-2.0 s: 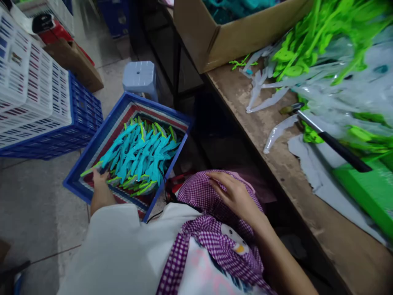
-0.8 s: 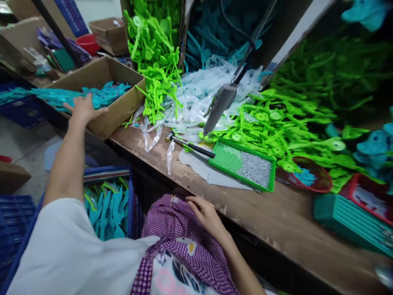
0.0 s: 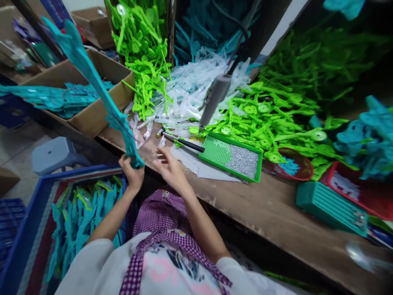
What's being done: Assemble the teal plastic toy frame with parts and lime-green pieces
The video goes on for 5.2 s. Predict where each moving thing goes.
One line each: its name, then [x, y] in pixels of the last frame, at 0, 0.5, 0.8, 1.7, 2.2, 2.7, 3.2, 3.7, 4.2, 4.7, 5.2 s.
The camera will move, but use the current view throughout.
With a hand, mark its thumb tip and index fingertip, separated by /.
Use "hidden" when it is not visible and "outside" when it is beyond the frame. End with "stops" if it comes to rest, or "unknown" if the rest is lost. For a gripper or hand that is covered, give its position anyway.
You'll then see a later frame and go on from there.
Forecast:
teal bow-shaped toy frame: [107, 102] [209, 161] [245, 134] [243, 133] [244, 135] [245, 136] [244, 138] [246, 138] [243, 136] [237, 132] [239, 133]
left hand: [141, 158]/[132, 156] [180, 217]/[181, 190] [222, 188]/[223, 170] [219, 174]/[218, 157] [219, 174]/[219, 157] [218, 173]/[220, 158] [218, 174]/[220, 158] [218, 174]/[220, 158] [218, 172]/[219, 157] stops
right hand: [148, 160]/[151, 146] [195, 194]/[189, 191] [241, 167]/[244, 158] [356, 212]/[351, 209] [340, 193]/[337, 190] [329, 190]/[327, 190] [233, 160]/[228, 160] [241, 162]/[236, 159] [232, 160]/[229, 155] [365, 218]/[358, 213] [295, 182]/[290, 179]

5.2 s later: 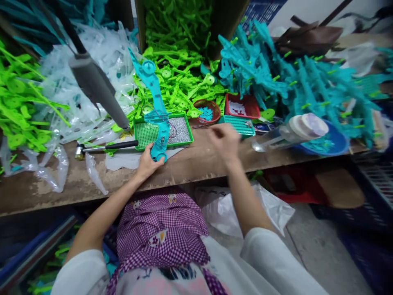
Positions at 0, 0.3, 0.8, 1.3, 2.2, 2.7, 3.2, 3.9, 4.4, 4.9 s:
teal bow-shaped toy frame: [160, 112] [159, 112] [159, 115] [169, 118] [170, 159] [166, 163] [166, 167] [166, 167] [158, 166] [157, 167]
left hand: [163, 158]/[154, 143] [163, 157]/[154, 143] [163, 157]/[155, 144] [162, 175]/[157, 156] [146, 175]/[142, 167] [128, 184]/[123, 183] [123, 183]/[118, 182] [126, 144]/[123, 141] [142, 170]/[145, 167] [143, 168]/[145, 168]
right hand: [210, 130]/[207, 130] [162, 140]/[159, 140] [163, 142]/[160, 139] [186, 146]/[188, 131] [182, 163]/[179, 165] [179, 149]/[175, 147] [157, 190]/[160, 185] [162, 188]/[162, 188] [187, 156]/[187, 155] [184, 151]/[184, 153]

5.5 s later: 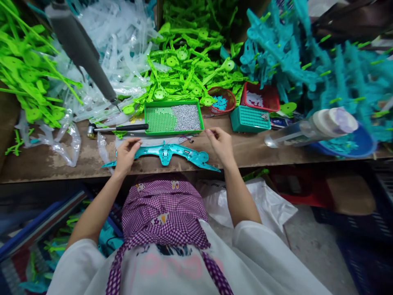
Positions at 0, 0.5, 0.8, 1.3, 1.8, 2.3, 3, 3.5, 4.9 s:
left hand: [141, 145]/[140, 141] [138, 145]/[133, 136] [141, 164]/[136, 152] [142, 170]/[141, 160] [193, 159]/[197, 152] [166, 173]/[164, 166] [156, 154]/[155, 156] [156, 155]/[149, 148] unknown
right hand: [204, 132]/[202, 134] [186, 145]/[188, 119] [142, 155]/[138, 158] [282, 134]/[286, 137] [194, 158]/[188, 158] [178, 168]/[179, 173] [180, 156]/[179, 159] [173, 157]/[175, 161] [168, 157]/[171, 157]

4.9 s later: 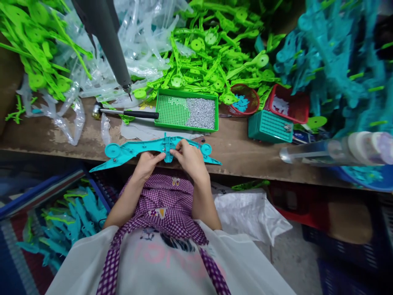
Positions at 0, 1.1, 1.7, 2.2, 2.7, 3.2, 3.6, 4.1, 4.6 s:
teal bow-shaped toy frame: [168, 147] [168, 145] [167, 145] [166, 145] [166, 146] [167, 141] [165, 143] [166, 139] [169, 140]
right hand: [174, 151]/[177, 152] [180, 150]/[178, 149] [175, 146]/[177, 148] [173, 149]/[180, 151] [174, 148]/[176, 148] [189, 146]/[189, 139] [190, 155]/[197, 139] [193, 143]/[192, 144] [185, 143]/[181, 140]

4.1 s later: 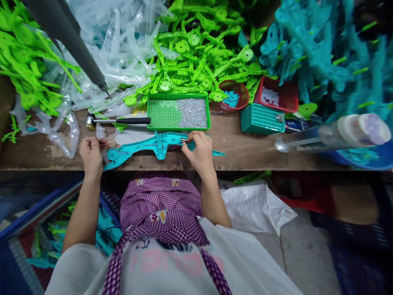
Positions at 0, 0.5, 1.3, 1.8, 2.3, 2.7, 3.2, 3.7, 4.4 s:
teal bow-shaped toy frame: [160, 144] [164, 145] [168, 145] stops
long lime-green plastic piece: hidden hidden hidden hidden hidden hidden hidden [34, 131] [96, 102]
left hand: [95, 137]/[96, 142] [107, 135]/[107, 140] [84, 146]/[86, 149] [79, 148]/[82, 151] [86, 130]/[92, 132] [52, 120]/[41, 117] [36, 130]/[37, 132] [67, 160]/[65, 159] [43, 121]/[18, 110]
right hand: [187, 145]/[187, 146] [179, 146]/[175, 144] [186, 162]/[188, 158] [197, 159]/[199, 161] [211, 140]/[214, 138] [175, 141]/[173, 137] [157, 162]/[153, 162] [113, 139]/[110, 138] [121, 104]/[123, 98]

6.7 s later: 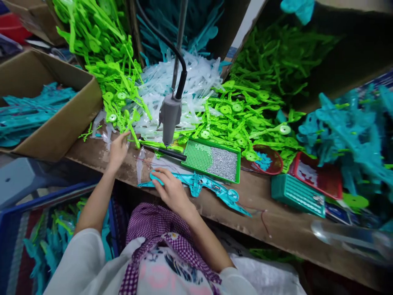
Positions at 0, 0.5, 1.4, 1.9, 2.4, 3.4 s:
lime-green plastic arm with disc: hidden [157, 158] [188, 178] [202, 164] [202, 172] [202, 191]
lime-green plastic arm with disc: hidden [124, 130] [120, 127] [116, 120] [116, 131] [123, 132]
right hand: [151, 179]/[147, 172] [179, 161]/[165, 159] [191, 177]/[194, 169] [213, 169]/[216, 163] [263, 160]/[274, 152] [210, 189]/[206, 188]

